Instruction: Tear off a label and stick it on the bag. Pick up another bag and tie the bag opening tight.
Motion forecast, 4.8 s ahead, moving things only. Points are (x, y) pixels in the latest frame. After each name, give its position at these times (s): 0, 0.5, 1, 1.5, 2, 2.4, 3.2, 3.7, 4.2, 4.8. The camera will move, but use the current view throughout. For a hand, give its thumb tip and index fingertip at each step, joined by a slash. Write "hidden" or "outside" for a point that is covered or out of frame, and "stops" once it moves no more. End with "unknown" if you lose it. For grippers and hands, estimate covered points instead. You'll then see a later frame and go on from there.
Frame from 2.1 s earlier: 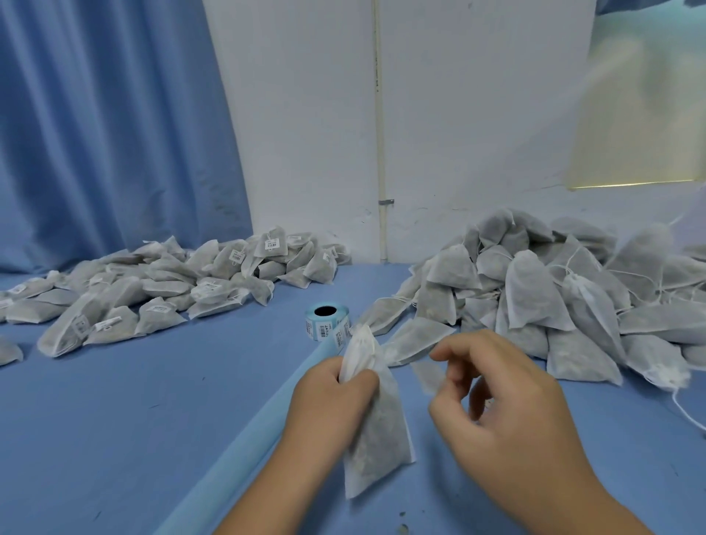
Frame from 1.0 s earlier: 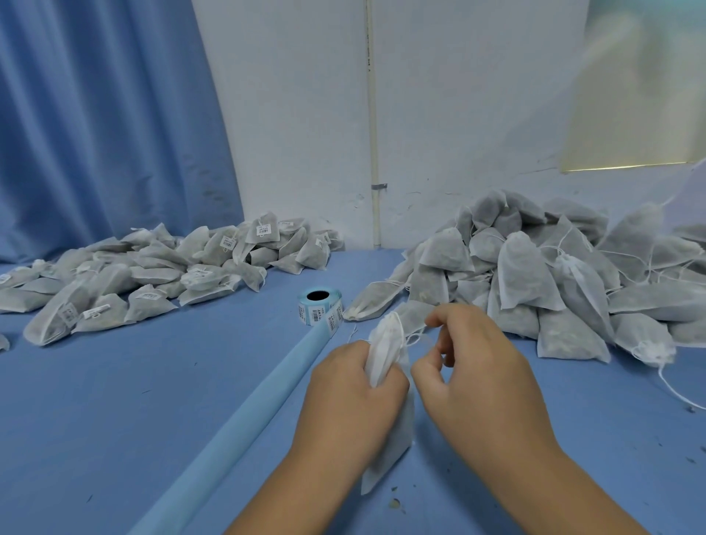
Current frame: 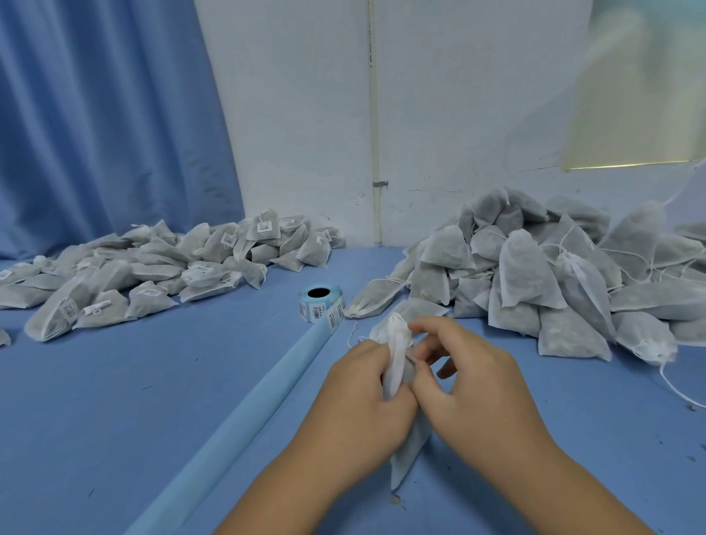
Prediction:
white mesh drawstring bag: (406, 410) (407, 402) (421, 405) (350, 353) (177, 277) stops
white mesh drawstring bag: (417, 310) (417, 310) (417, 310) (417, 310) (417, 310) (417, 310) (417, 310) (417, 310) (371, 327) (417, 380)
white barcode label: (410, 360) (403, 348) (403, 355) (295, 301) hidden hidden hidden hidden hidden hidden
left hand: (410, 374)/(393, 390) (405, 344)/(415, 350) (404, 353)/(414, 355) (280, 304)/(305, 305) (250, 317)/(253, 314) (268, 354)/(266, 366) (244, 365)/(244, 367) (259, 360)/(250, 380) (265, 342)/(259, 337) (407, 368)/(410, 325)
right hand: (416, 368)/(398, 333) (418, 341)/(418, 316) (390, 332)/(391, 352) (297, 315)/(312, 334) (287, 243)/(287, 244) (344, 278)/(337, 277) (300, 297)/(318, 296) (306, 301)/(329, 304) (387, 339)/(372, 335) (439, 377)/(418, 389)

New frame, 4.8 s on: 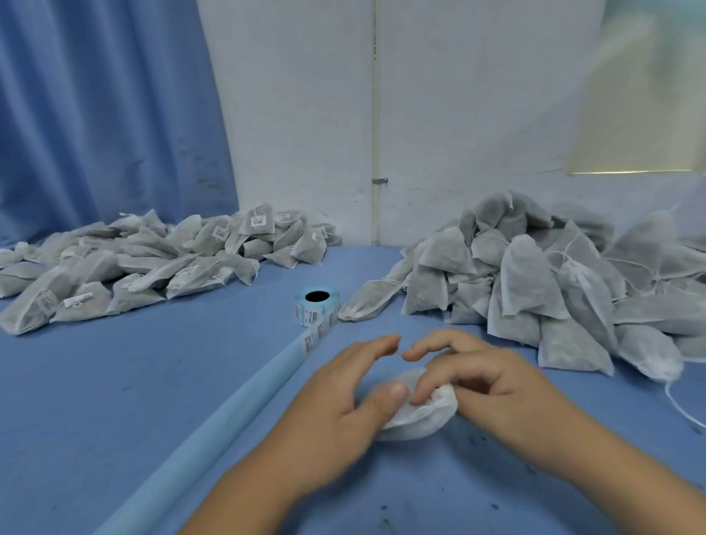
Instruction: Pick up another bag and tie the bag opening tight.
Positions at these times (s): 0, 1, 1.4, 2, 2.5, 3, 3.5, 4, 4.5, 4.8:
white mesh drawstring bag: (417, 408) (425, 417) (388, 417) (441, 447) (450, 482) (408, 455) (413, 487) (424, 479) (413, 490) (422, 499)
left hand: (404, 384)/(409, 336) (396, 414)/(433, 337) (456, 439)/(467, 441) (456, 404)/(456, 409) (460, 421)/(470, 446) (362, 325)/(383, 308) (432, 396)/(430, 408) (396, 377)/(385, 387) (402, 392)/(402, 423) (432, 420)/(421, 441)
right hand: (438, 394)/(415, 410) (428, 381)/(426, 399) (494, 343)/(506, 381) (481, 336)/(490, 367) (493, 323)/(482, 351) (425, 392)/(430, 418) (487, 350)/(487, 391) (451, 358)/(443, 360) (420, 402)/(423, 409) (419, 408)/(428, 422)

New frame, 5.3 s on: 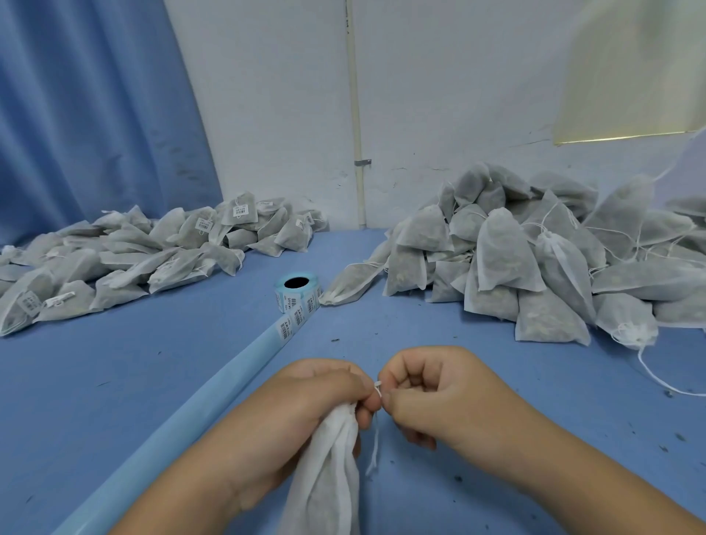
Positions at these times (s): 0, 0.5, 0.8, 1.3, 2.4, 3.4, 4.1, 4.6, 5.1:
white mesh drawstring bag: (324, 483) (315, 490) (326, 490) (317, 476) (332, 491) (320, 486) (336, 496) (332, 499) (324, 494)
left hand: (376, 397)/(373, 423) (383, 393)/(387, 413) (395, 388)/(383, 403) (366, 364)/(371, 379) (378, 386)/(378, 393) (372, 358)/(371, 390) (373, 369)/(365, 397) (370, 375)/(382, 394) (369, 364)/(380, 382)
right hand: (383, 406)/(377, 413) (386, 416)/(375, 420) (392, 413)/(380, 416) (362, 385)/(373, 387) (367, 399)/(381, 399) (394, 353)/(392, 353) (373, 383)/(366, 392) (372, 383)/(377, 407) (374, 376)/(380, 406)

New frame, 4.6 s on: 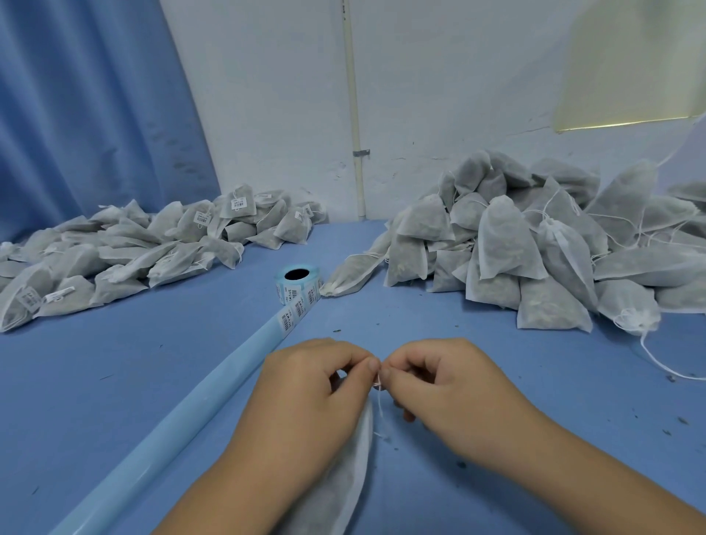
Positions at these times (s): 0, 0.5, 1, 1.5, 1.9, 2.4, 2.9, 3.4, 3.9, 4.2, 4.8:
white mesh drawstring bag: (336, 485) (328, 481) (332, 480) (337, 470) (338, 468) (335, 476) (320, 469) (311, 469) (316, 445) (347, 428) (345, 395)
left hand: (373, 363)/(385, 382) (371, 352)/(383, 370) (368, 348)/(383, 379) (387, 364)/(381, 393) (384, 355)/(383, 379) (385, 361)/(387, 371) (378, 355)/(387, 370) (378, 358)/(372, 381) (359, 362)/(328, 385) (354, 338)/(322, 373) (341, 331)/(352, 342)
right hand: (375, 371)/(381, 394) (377, 364)/(383, 394) (378, 361)/(388, 387) (385, 363)/(389, 377) (383, 377)/(375, 378) (389, 376)/(386, 375) (409, 338)/(428, 348) (437, 347)/(443, 355) (422, 320)/(443, 342) (385, 374)/(392, 385) (361, 411)/(341, 377)

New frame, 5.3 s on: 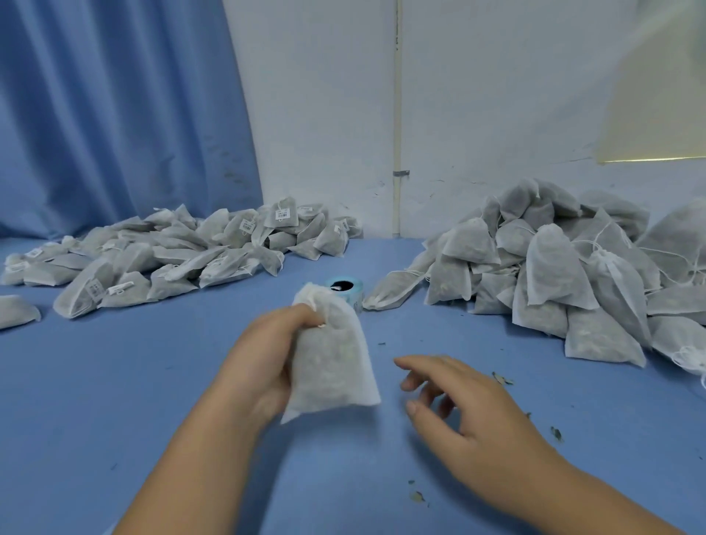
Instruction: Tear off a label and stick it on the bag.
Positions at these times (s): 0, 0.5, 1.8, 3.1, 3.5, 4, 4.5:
white mesh drawstring bag: (329, 359) (280, 346) (366, 376) (411, 405) (409, 400) (436, 413) (414, 398)
white barcode label: hidden (334, 327) (409, 322) (411, 355) (399, 357) (423, 351) (410, 340)
left hand: (324, 325)/(333, 326) (285, 323)/(298, 316) (364, 340)/(361, 344) (415, 365)/(423, 360) (392, 346)/(407, 353) (432, 360)/(436, 352) (391, 322)/(386, 339)
right hand: (402, 401)/(384, 368) (341, 332)/(342, 328) (420, 322)/(424, 322) (419, 376)/(410, 346) (406, 387)/(387, 341) (418, 349)/(415, 354) (392, 318)/(377, 344)

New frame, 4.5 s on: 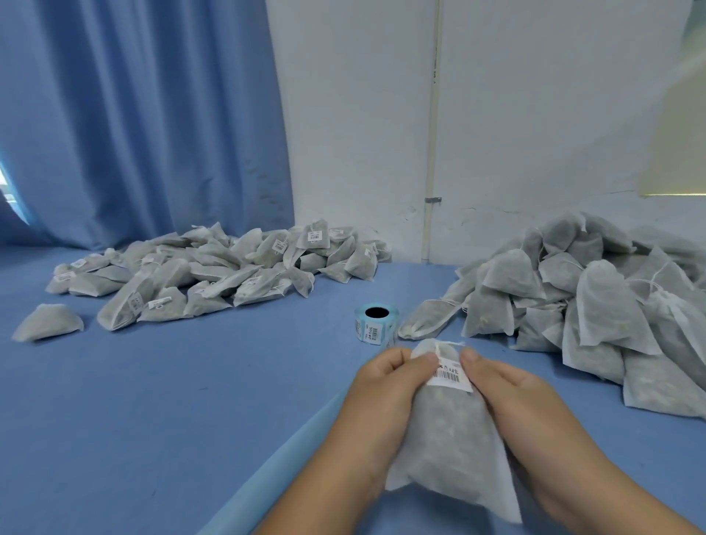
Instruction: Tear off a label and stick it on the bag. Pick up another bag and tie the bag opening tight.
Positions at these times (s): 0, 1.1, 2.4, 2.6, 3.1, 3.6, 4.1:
white mesh drawstring bag: (450, 436) (245, 256) stops
white mesh drawstring bag: (428, 318) (428, 318) (445, 352) (493, 366) (506, 422) (488, 383) (484, 446)
white barcode label: (448, 373) (257, 251) stops
left hand: (448, 360)/(443, 378) (361, 322)/(367, 335) (415, 372)/(421, 364) (492, 407)/(489, 368) (528, 374)/(533, 365) (487, 391)/(532, 373) (586, 447)/(609, 485)
right hand: (448, 355)/(430, 382) (394, 328)/(372, 320) (462, 350)/(453, 354) (507, 363)/(498, 366) (581, 371)/(573, 347) (567, 393)/(547, 400) (618, 394)/(639, 426)

